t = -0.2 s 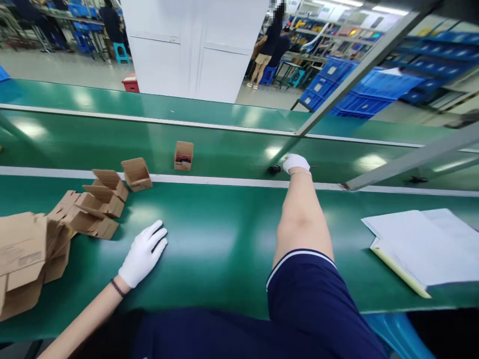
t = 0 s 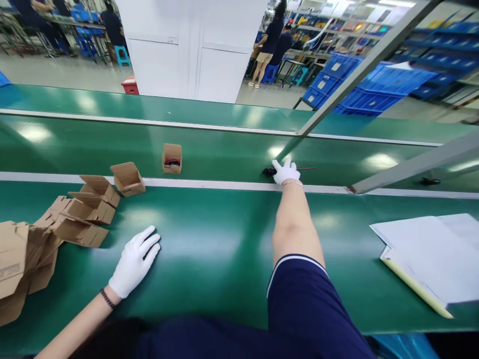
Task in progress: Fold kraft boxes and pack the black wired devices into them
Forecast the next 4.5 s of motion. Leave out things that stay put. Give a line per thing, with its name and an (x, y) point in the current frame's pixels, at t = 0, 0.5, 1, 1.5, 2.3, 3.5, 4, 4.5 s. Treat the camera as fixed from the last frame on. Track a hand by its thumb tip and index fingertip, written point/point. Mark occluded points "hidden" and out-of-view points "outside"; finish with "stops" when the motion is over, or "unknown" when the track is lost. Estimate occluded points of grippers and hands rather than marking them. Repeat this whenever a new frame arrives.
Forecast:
black wired device: (269, 173) (164, 217) (101, 257) (101, 265) (106, 275) (54, 204) (92, 180) hidden
left hand: (157, 247)/(160, 239) (175, 217)/(169, 199) (135, 230)/(140, 214) (130, 244)/(132, 213) (144, 255)/(145, 229) (116, 194)/(131, 182) (110, 177)/(123, 179) (103, 170)/(115, 168)
right hand: (275, 172)/(276, 168) (182, 207)/(178, 198) (153, 240)/(152, 229) (149, 233)/(149, 231) (143, 237)/(144, 232) (127, 186)/(126, 178) (120, 181)/(125, 178) (127, 185)/(129, 183)

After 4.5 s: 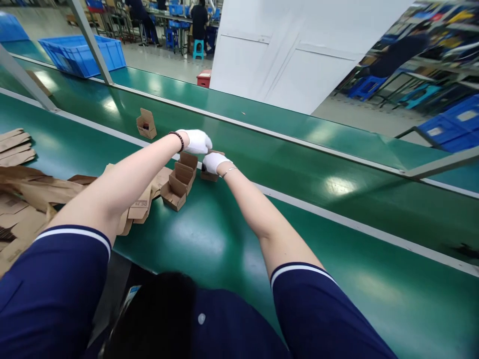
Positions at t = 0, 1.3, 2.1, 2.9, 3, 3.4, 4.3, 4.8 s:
open kraft box: (210, 170) (190, 140) stops
folding kraft box: hidden (171, 188) (225, 237) (238, 238) (242, 233) (247, 222) (237, 214) (237, 214)
black wired device: (468, 251) (468, 251) (468, 251) (468, 251) (468, 251) (468, 251) (330, 200) (282, 225)
left hand: (206, 152)/(210, 153) (163, 164)/(150, 163) (218, 196)/(214, 204) (231, 224)/(238, 227) (242, 233)/(240, 220) (239, 228)/(227, 195) (264, 242)/(261, 207) (284, 230)/(278, 217)
right hand: (205, 169)/(207, 168) (179, 193)/(183, 170) (249, 226)/(234, 209) (253, 230)/(237, 227) (258, 232)/(243, 224) (250, 223)/(234, 209) (324, 202)/(330, 203) (274, 237)/(269, 223)

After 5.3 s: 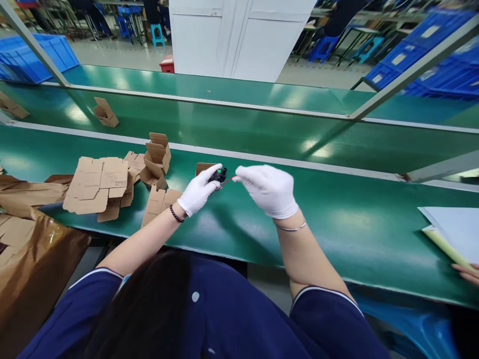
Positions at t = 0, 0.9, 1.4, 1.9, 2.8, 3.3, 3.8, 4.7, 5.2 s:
folding kraft box: (204, 171) (204, 171) (204, 171) (206, 174) (206, 164) (206, 169) (193, 155) (156, 114) (156, 114)
black wired device: (219, 176) (218, 197) (209, 185) (200, 179) (198, 169) hidden hidden (156, 119) (156, 119)
folding kraft box: (159, 204) (159, 204) (159, 204) (159, 204) (159, 204) (159, 204) (169, 219) (199, 193) (201, 200)
left hand: (223, 183)/(225, 168) (213, 202)/(224, 180) (214, 190)/(207, 178) (200, 184)/(199, 184) (202, 178)/(204, 168) (178, 188)/(177, 177) (159, 218)/(159, 204) (198, 177)/(193, 167) (185, 172)/(191, 185)
right hand: (233, 177)/(231, 173) (223, 186)/(222, 188) (212, 186)/(210, 178) (204, 174)/(202, 174) (206, 174)/(207, 173) (203, 175)/(206, 174) unknown

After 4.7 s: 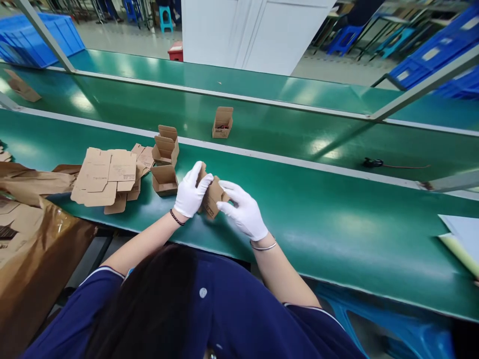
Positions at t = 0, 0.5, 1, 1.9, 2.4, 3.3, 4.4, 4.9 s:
folding kraft box: (211, 192) (215, 200) (213, 194) (214, 181) (232, 177) (210, 171) stops
black wired device: (373, 163) (373, 163) (373, 163) (373, 163) (373, 163) (277, 142) (226, 184) (227, 198)
left hand: (210, 175)/(204, 164) (199, 170)/(202, 183) (209, 172)/(212, 179) (224, 197)/(200, 163) (223, 191)/(213, 163) (231, 190)/(230, 170) (230, 194)/(223, 163) (225, 206)/(230, 189)
right hand: (217, 202)/(215, 191) (234, 184)/(230, 176) (223, 187)/(219, 181) (243, 185)/(239, 174) (219, 188)/(216, 184) (273, 147)/(277, 143) (232, 181)/(227, 180) (224, 184)/(225, 188)

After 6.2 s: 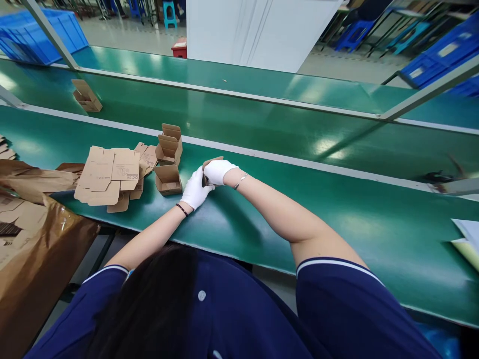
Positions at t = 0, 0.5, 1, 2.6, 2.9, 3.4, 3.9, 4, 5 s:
folding kraft box: (210, 169) (234, 147) hidden (185, 100) stops
open kraft box: (168, 179) (168, 179) (187, 172) (212, 157) (212, 157) (212, 157) (212, 157) (212, 157) (186, 157)
folding kraft box: hidden hidden hidden (208, 200) (218, 201) (227, 182) (236, 190) (238, 190) (241, 176)
left hand: (211, 187)/(206, 167) (195, 190)/(194, 176) (191, 189)/(183, 175) (185, 160)/(203, 172) (201, 169)/(196, 176) (215, 167)/(216, 165) (223, 175)/(226, 184) (224, 177)/(226, 186) (199, 171)/(199, 157)
right hand: (214, 183)/(211, 181) (228, 158)/(231, 159) unknown

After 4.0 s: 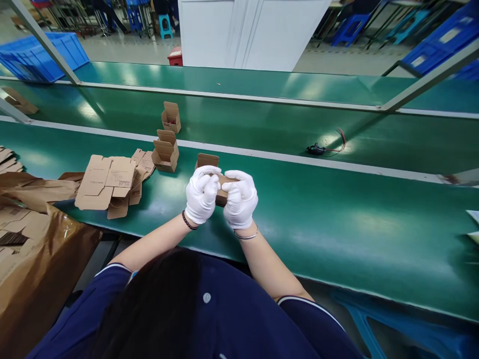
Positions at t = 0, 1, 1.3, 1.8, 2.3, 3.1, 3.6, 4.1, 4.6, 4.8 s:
open kraft box: (207, 161) (183, 160) stops
folding kraft box: (222, 189) (235, 176) (239, 174) (239, 174) (239, 174) (239, 174) (239, 174) (232, 171) (229, 170) (235, 156)
black wired device: (315, 150) (315, 150) (282, 139) (300, 151) hidden (249, 229) (251, 198) (234, 180) hidden hidden
left hand: (215, 178)/(219, 187) (195, 173)/(194, 160) (216, 185)/(219, 169) (252, 175)/(241, 158) (241, 205)/(240, 173) (233, 213)/(241, 183) (245, 207)/(234, 180) (234, 188)/(230, 166) (232, 185)/(228, 163) (215, 183)/(215, 165)
right hand: (233, 184)/(223, 186) (239, 171)/(239, 169) (280, 146)/(285, 139) (248, 175)/(257, 159) (243, 174)/(242, 173) (234, 189)/(232, 192) (246, 190)/(242, 181) (235, 182)/(235, 183) (230, 181)/(230, 182) (234, 166)/(231, 166)

